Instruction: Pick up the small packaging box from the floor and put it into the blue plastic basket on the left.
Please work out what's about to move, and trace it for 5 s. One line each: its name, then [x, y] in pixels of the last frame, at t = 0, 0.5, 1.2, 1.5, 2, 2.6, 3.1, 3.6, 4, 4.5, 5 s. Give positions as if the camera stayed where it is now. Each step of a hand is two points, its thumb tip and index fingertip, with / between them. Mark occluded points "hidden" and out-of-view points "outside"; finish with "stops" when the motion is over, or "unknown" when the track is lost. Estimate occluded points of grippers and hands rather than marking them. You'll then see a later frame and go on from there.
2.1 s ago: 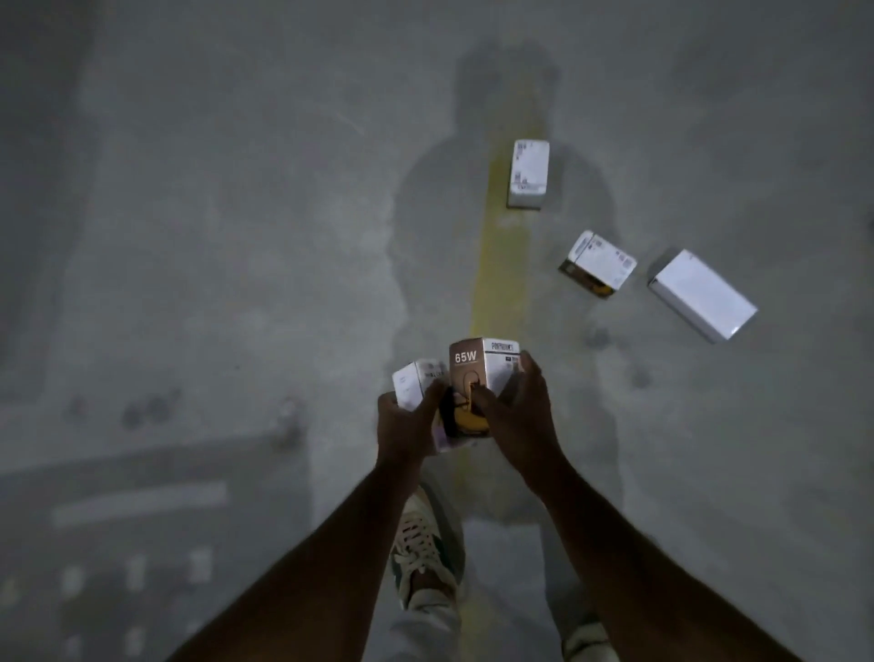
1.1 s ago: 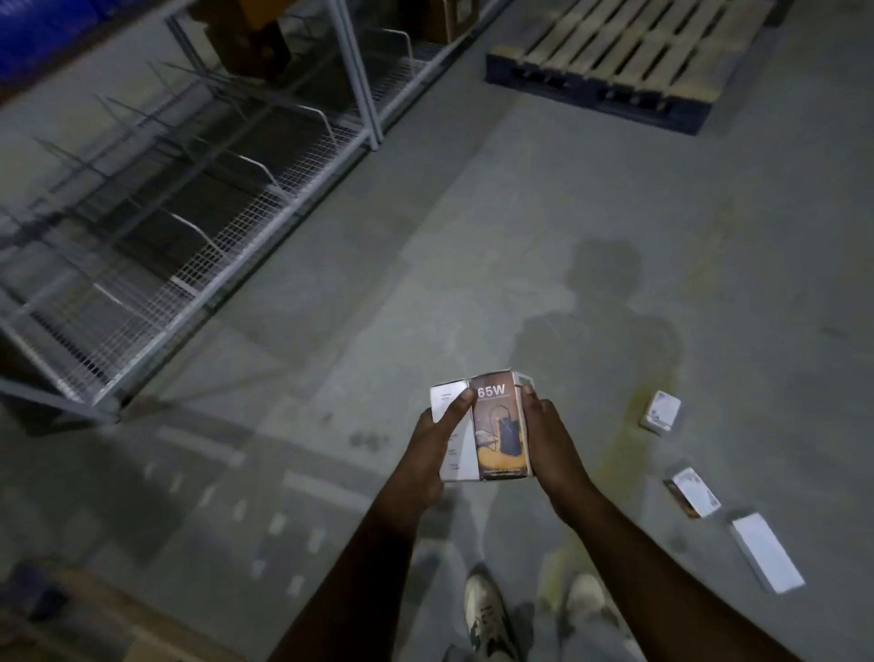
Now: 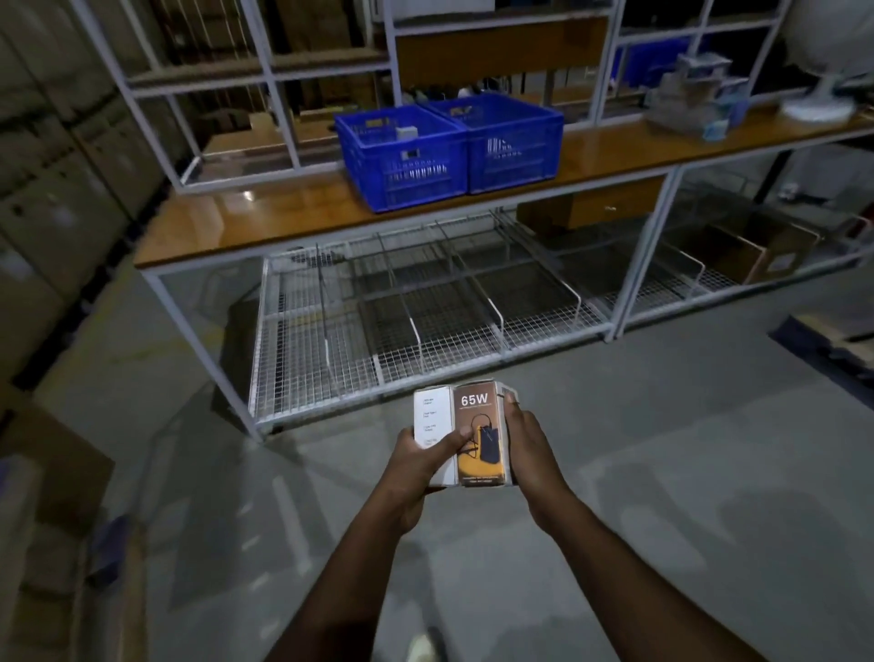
small white box: [434, 431] [405, 276] [417, 159] [397, 112] [381, 108] [382, 149] [380, 148] [377, 147] [376, 146] [376, 146] hidden
brown and white 65W charger box: [482, 433] [439, 278] [446, 161] [426, 114] [403, 111] [394, 141] [394, 140] [394, 141] [394, 141] [393, 142] hidden
left hand: [470, 423]/[452, 414] [427, 278]/[424, 279] [431, 155]/[422, 163] [409, 109]/[401, 118] [390, 107]/[372, 118] [385, 127]/[374, 138] [387, 137]/[377, 143] [401, 123]/[397, 127] [418, 120]/[411, 123] [478, 162]/[472, 160] [537, 220]/[540, 218]
right hand: [507, 387]/[491, 405] [461, 254]/[454, 269] [456, 141]/[451, 157] [436, 99]/[434, 113] [411, 96]/[415, 105] [392, 137]/[396, 149] [396, 143]/[406, 150] [407, 113]/[411, 126] [429, 112]/[431, 121] [484, 161]/[485, 167] [547, 225]/[548, 233]

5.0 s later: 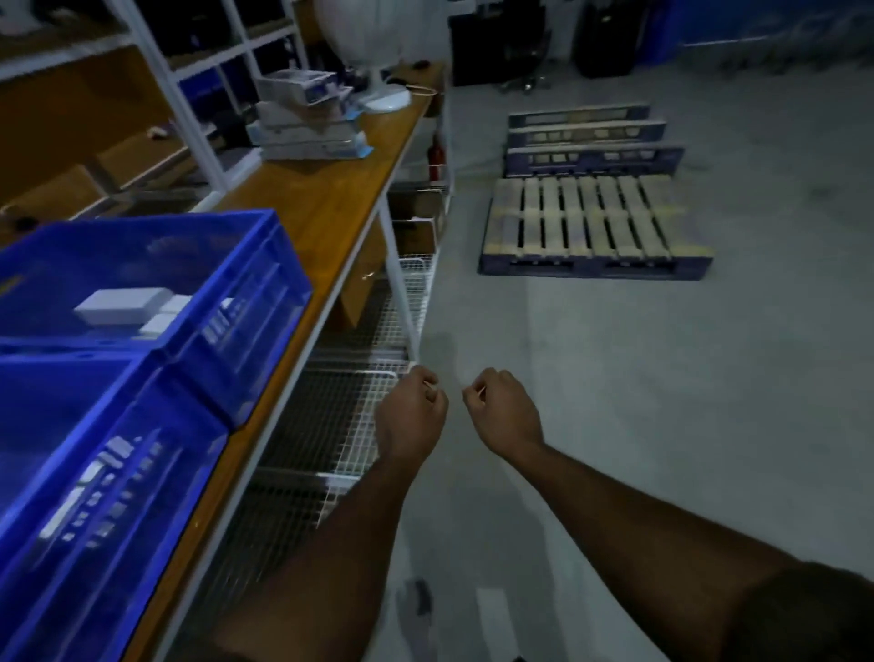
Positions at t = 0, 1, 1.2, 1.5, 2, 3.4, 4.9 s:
left hand: [446, 390]/[442, 382] outside outside outside outside outside outside
right hand: [475, 387]/[482, 394] outside outside outside outside outside outside

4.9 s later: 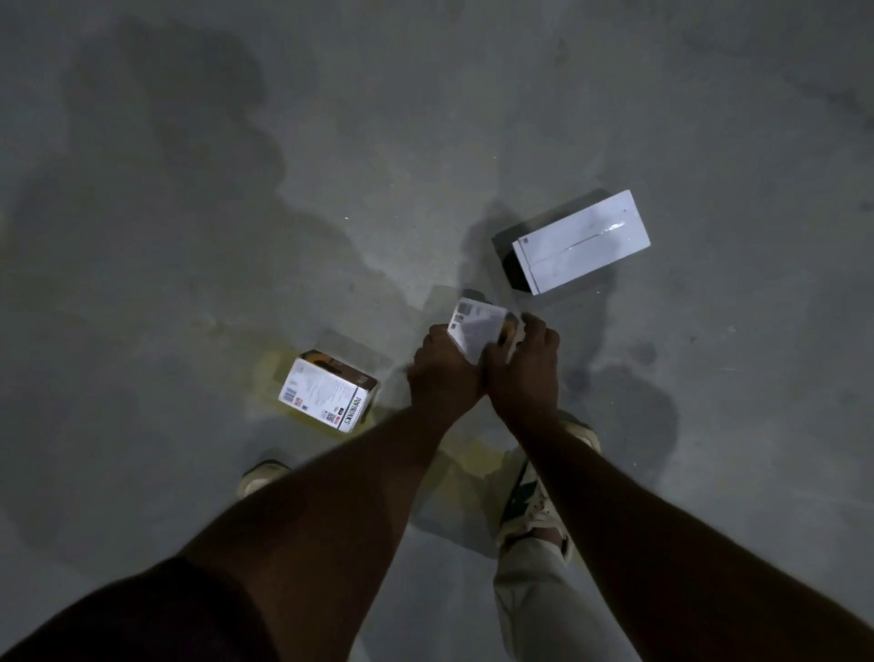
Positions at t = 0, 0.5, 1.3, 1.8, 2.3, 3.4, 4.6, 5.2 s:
small Portronics charger box: [482, 329] [365, 405] [300, 425] [216, 521] hidden hidden hidden hidden
small Portronics charger box: [328, 392] [328, 392] [319, 376] [270, 433] outside hidden hidden hidden
left hand: [494, 341]/[454, 341] [353, 405]/[360, 395] [285, 426]/[299, 416] [165, 529]/[208, 498] unknown
right hand: [487, 344]/[521, 320] [368, 377]/[362, 365] [304, 401]/[327, 393] [223, 500]/[256, 420] unknown

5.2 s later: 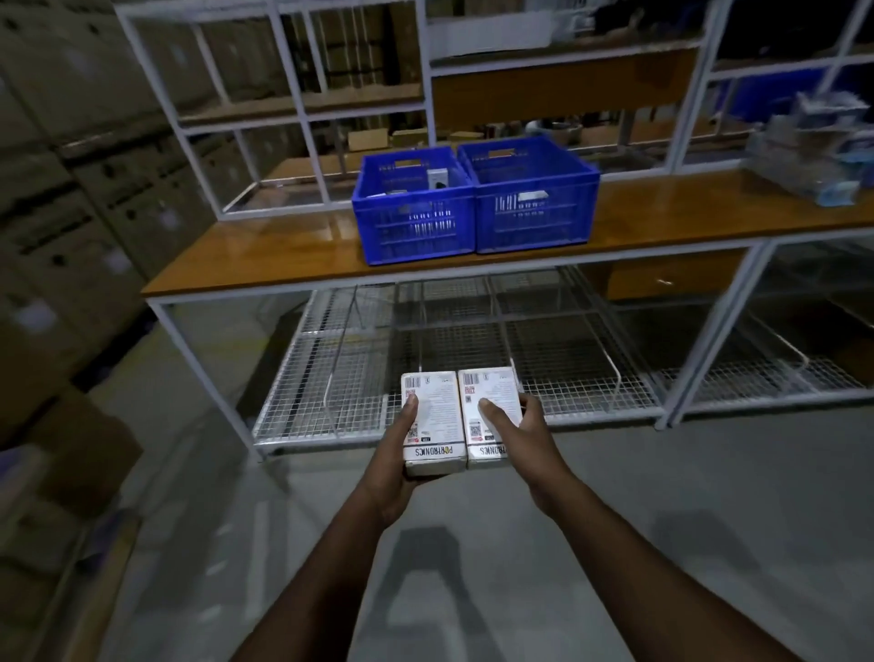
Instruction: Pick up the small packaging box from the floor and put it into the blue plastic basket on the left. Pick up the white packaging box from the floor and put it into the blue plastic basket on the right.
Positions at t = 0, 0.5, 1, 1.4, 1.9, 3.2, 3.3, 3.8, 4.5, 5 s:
small Portronics charger box: [433, 420] [397, 300] [391, 188] [407, 149] [422, 182] [418, 186] [418, 186] hidden hidden hidden
small Portronics charger box: [492, 414] [440, 293] [428, 192] [439, 147] [436, 178] [437, 184] [437, 184] hidden hidden hidden
left hand: [417, 398]/[446, 398] [380, 288]/[404, 291] [380, 182]/[397, 187] [408, 142]/[402, 151] [433, 178]/[413, 190] [512, 230]/[507, 231] [528, 252]/[525, 252] [614, 380]/[622, 379] outside outside
right hand: [483, 400]/[500, 395] [429, 279]/[448, 277] [427, 192]/[445, 185] [437, 149]/[453, 138] [435, 184]/[443, 187] [517, 238]/[523, 242] [533, 264]/[541, 267] [618, 394]/[637, 408] outside outside

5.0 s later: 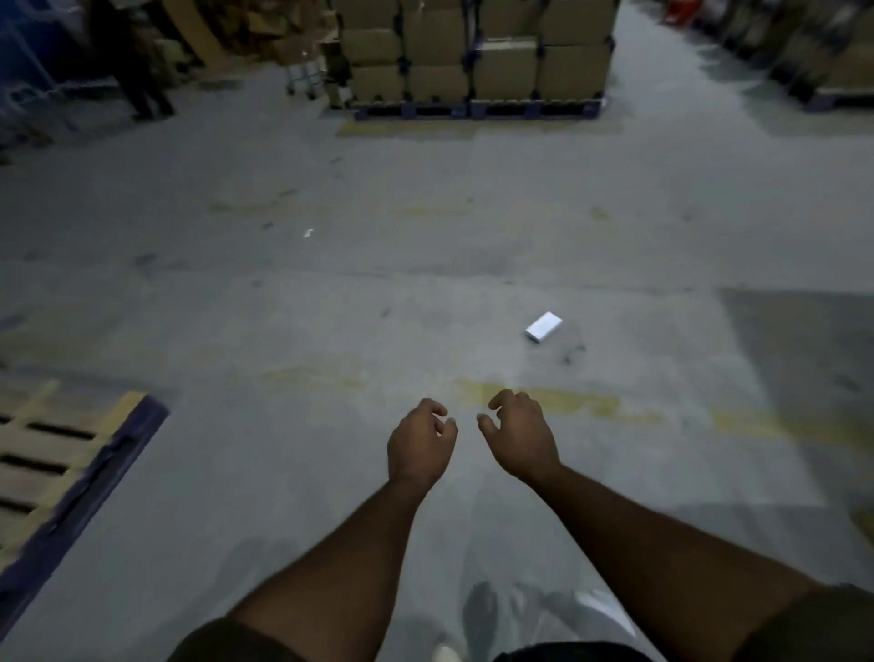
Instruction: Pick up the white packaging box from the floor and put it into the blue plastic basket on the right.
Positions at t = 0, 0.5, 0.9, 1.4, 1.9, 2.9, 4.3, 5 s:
long white box: [544, 326] [544, 326] [544, 326] [544, 326] [544, 326] [542, 327] [534, 199] [496, 186]
left hand: [451, 415]/[444, 412] [531, 329]/[522, 325] [563, 263]/[555, 263] [551, 223]/[548, 223] [552, 210]/[545, 212] [539, 317]/[528, 325] [528, 162]/[526, 176] [498, 145]/[487, 171]
right hand: [482, 409]/[495, 402] [553, 321]/[562, 321] [578, 266]/[586, 268] [569, 222]/[576, 222] [567, 210]/[573, 212] [551, 304]/[557, 305] [533, 163]/[535, 175] [490, 142]/[487, 153]

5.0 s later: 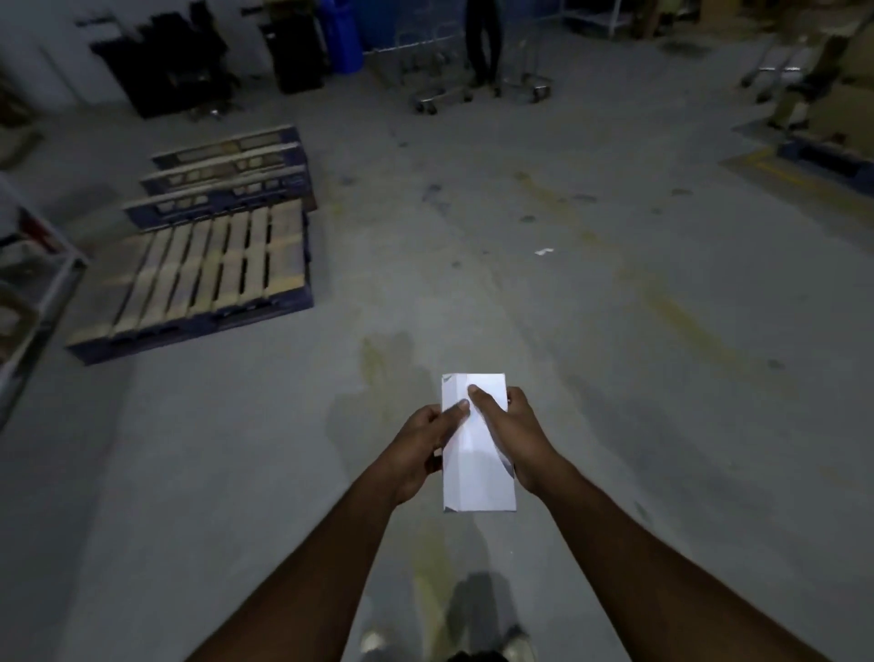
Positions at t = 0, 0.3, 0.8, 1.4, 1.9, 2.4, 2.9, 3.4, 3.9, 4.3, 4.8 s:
long white box: [477, 442] [364, 463] [45, 558] outside outside outside outside outside outside outside hidden
left hand: [471, 403]/[468, 413] [353, 486]/[357, 464] outside outside outside outside outside outside unknown
right hand: [474, 385]/[489, 392] [338, 413]/[363, 404] [14, 522]/[70, 483] outside outside outside outside outside unknown

